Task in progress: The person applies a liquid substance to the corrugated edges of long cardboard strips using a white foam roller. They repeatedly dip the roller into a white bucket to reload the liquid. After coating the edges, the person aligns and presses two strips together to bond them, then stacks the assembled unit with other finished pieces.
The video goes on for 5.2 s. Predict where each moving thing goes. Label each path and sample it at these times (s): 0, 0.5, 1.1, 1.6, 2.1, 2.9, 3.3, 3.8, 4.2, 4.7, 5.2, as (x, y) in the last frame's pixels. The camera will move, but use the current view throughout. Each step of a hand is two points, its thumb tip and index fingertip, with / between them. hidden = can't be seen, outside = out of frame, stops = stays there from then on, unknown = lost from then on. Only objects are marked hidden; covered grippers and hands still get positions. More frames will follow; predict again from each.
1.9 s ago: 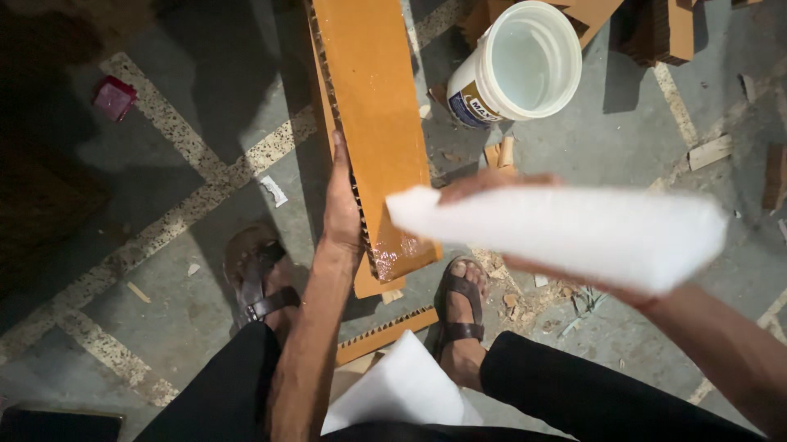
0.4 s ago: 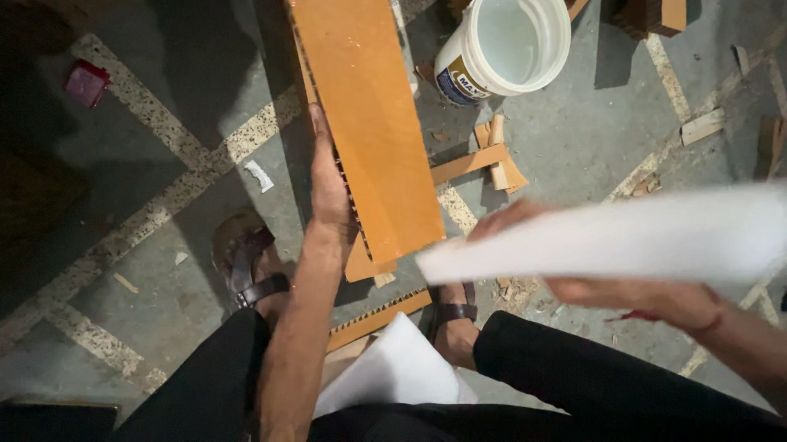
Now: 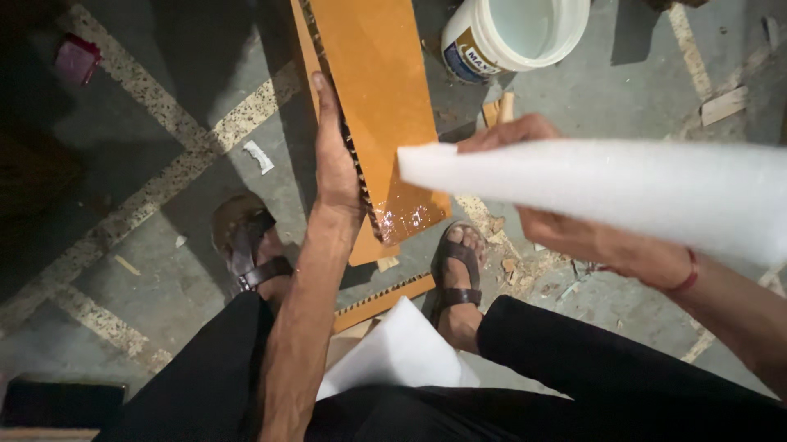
white foam block: (609, 187) (612, 167) (587, 294) (621, 75) (636, 219) (671, 248) (683, 231) (663, 174) (661, 269) (656, 207) (639, 232)
long honeycomb cardboard strip: (374, 74) (376, 80) (388, 78) (395, 66) (395, 75) (376, 61) (373, 56) (369, 73) (389, 60) (362, 71) (373, 65)
left hand: (312, 84)/(380, 68) (323, 95)/(393, 81) (331, 92)/(406, 92) (342, 90)/(404, 79) (341, 92)/(405, 84) (335, 90)/(396, 77) (333, 86)/(415, 81) (322, 88)/(418, 78) (347, 102)/(406, 85) (332, 112)/(383, 81) (347, 123)/(408, 109)
right hand: (492, 173)/(484, 151) (505, 186)/(485, 160) (464, 269)/(442, 248) (517, 85)/(506, 51) (495, 240)/(469, 223) (577, 257)/(555, 221) (576, 253)/(536, 230) (562, 234)/(537, 209) (604, 221)/(576, 194) (542, 227)/(531, 199) (525, 241)/(512, 213)

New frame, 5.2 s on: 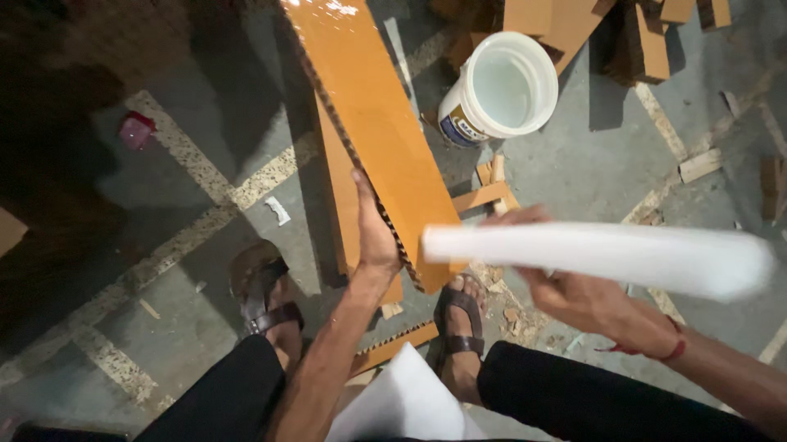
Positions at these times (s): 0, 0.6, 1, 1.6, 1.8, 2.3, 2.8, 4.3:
white foam block: (603, 252) (603, 137) (609, 123) (662, 57) (622, 35) (572, 52) (587, 68) (619, 104)
long honeycomb cardboard strip: (374, 129) (263, 136) (282, 160) (270, 168) stops
long honeycomb cardboard strip: (339, 166) (339, 166) (339, 166) (353, 162) (362, 158) (393, 146) (401, 170) (461, 186)
left hand: (354, 176)/(404, 162) (257, 210)/(300, 205) (255, 211)/(265, 221) (394, 204)/(328, 172) (391, 211)/(322, 180) (381, 202)/(364, 174) (330, 182)/(399, 181) (399, 201)/(422, 223)
right hand: (508, 266)/(493, 241) (526, 174)/(519, 154) (541, 163)/(530, 154) (572, 110)/(572, 96) (563, 78)/(570, 62) (537, 86)/(551, 77) (566, 80)/(561, 87) (529, 126)/(540, 92)

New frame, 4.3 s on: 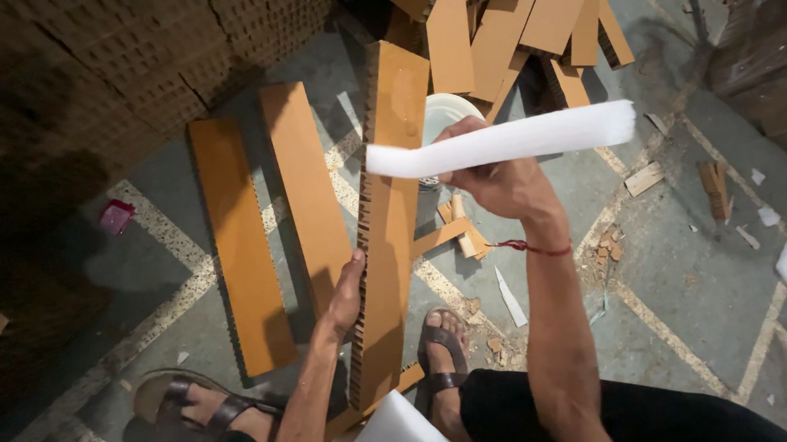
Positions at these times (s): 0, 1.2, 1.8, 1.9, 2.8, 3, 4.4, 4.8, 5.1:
white foam block: (502, 140) (486, 168) (532, 63) (522, 82) (520, 99) (479, 171) (469, 162) (448, 97) (448, 146)
long honeycomb cardboard strip: (389, 227) (378, 223) (385, 222) (383, 221) (381, 216) (372, 212) (373, 220) (374, 223) (362, 218)
left hand: (357, 250)/(384, 266) (346, 249)/(373, 265) (347, 249)/(381, 255) (347, 249)/(380, 251) (346, 250)/(381, 255) (336, 246)/(377, 246) (334, 241)/(380, 248) (337, 242)/(383, 252) (325, 239)/(366, 242)
right hand: (439, 169)/(439, 142) (427, 187)/(426, 166) (456, 88)/(462, 76) (441, 112)/(449, 94) (445, 140)/(451, 121) (442, 214)/(437, 186) (417, 185)/(423, 172) (396, 96)/(409, 80) (393, 183)/(393, 157)

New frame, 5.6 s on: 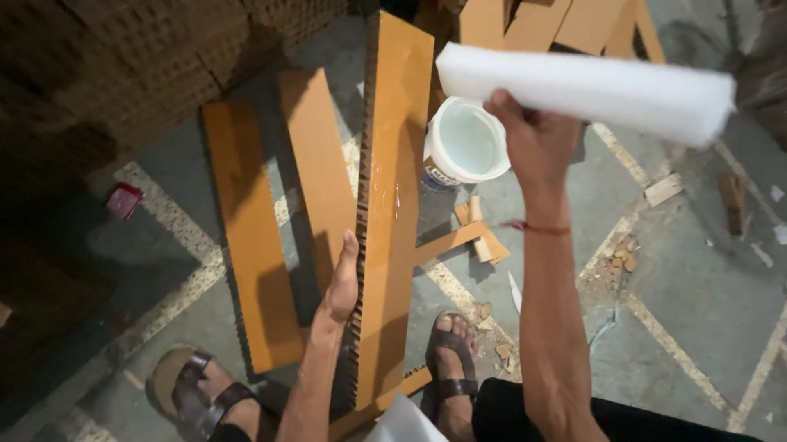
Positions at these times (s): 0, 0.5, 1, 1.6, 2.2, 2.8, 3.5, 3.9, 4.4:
white foam block: (583, 88) (553, 86) (611, 79) (624, 69) (593, 75) (484, 208) (550, 12) (470, 190) (498, 139)
long honeycomb cardboard strip: (392, 206) (397, 219) (406, 220) (403, 219) (395, 216) (355, 187) (383, 191) (348, 186) (361, 186)
left hand: (349, 235)/(386, 230) (362, 239)/(387, 236) (368, 242)/(377, 237) (358, 244)/(382, 255) (350, 247)/(382, 252) (313, 234)/(353, 228) (337, 229)/(369, 225) (306, 217)/(349, 216) (309, 214)/(355, 207)
right hand: (494, 96)/(503, 88) (463, 112)/(463, 101) (519, 82)/(529, 71) (514, 79)/(517, 71) (500, 97)/(511, 83) (436, 232)/(421, 218) (455, 37)/(459, 35) (412, 213)/(392, 205) (414, 158)/(410, 136)

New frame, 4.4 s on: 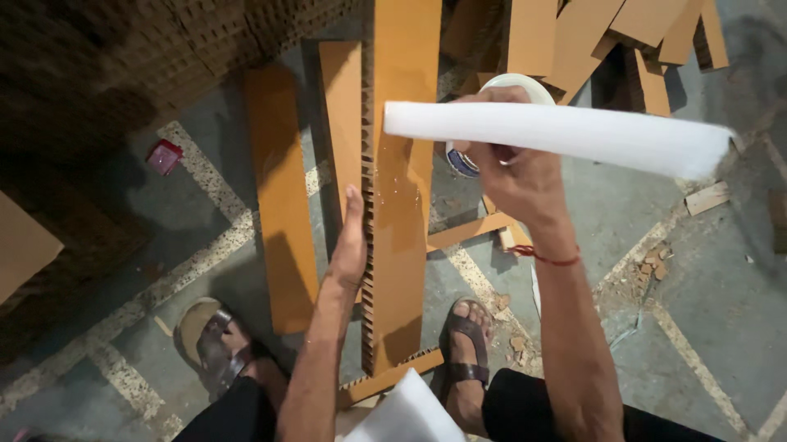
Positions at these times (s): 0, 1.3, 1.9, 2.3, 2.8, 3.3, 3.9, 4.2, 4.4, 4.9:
white foam block: (559, 130) (655, 139) (581, 89) (575, 107) (534, 218) (594, 229) (532, 275) (568, 208) (546, 201) (563, 219)
long honeycomb cardboard strip: (402, 166) (374, 176) (388, 197) (392, 189) (387, 176) (384, 184) (375, 172) (387, 175) (392, 173) (373, 169)
left hand: (349, 187)/(392, 186) (334, 185)/(386, 182) (347, 204)/(387, 201) (345, 201)/(398, 198) (336, 188)/(395, 189) (328, 183)/(386, 173) (325, 178)/(383, 170) (333, 176)/(391, 169) (342, 177)/(389, 167) (319, 169)/(378, 166)
right hand: (467, 141)/(468, 118) (572, 137)/(582, 123) (541, 118)/(552, 108) (561, 121)/(559, 128) (453, 228)/(455, 206) (486, 241)/(484, 216) (458, 295)/(440, 282) (471, 227)/(457, 205) (444, 212)/(435, 200) (485, 241)/(463, 218)

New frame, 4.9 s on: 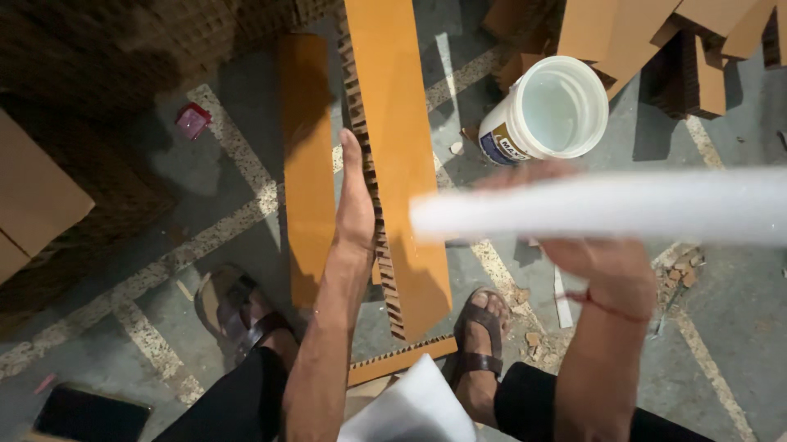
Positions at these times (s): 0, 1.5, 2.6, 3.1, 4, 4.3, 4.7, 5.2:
white foam block: (609, 206) (625, 110) (531, 360) (600, 193) (578, 291) (613, 341) (581, 261) (610, 214)
long honeycomb cardboard strip: (398, 141) (380, 146) (382, 150) (384, 159) (396, 156) (396, 159) (392, 156) (385, 167)
left hand: (343, 137)/(404, 138) (333, 145)/(379, 130) (332, 149)/(371, 127) (335, 151)/(378, 129) (336, 146)/(368, 118) (333, 140)/(376, 119) (330, 143)/(369, 116) (329, 143)/(368, 116)
right hand: (517, 223)/(495, 198) (503, 142)/(497, 111) (504, 282)/(465, 270) (524, 202)/(500, 152) (509, 165)/(498, 119) (501, 198)/(485, 155) (483, 235)/(464, 192) (548, 204)/(528, 160)

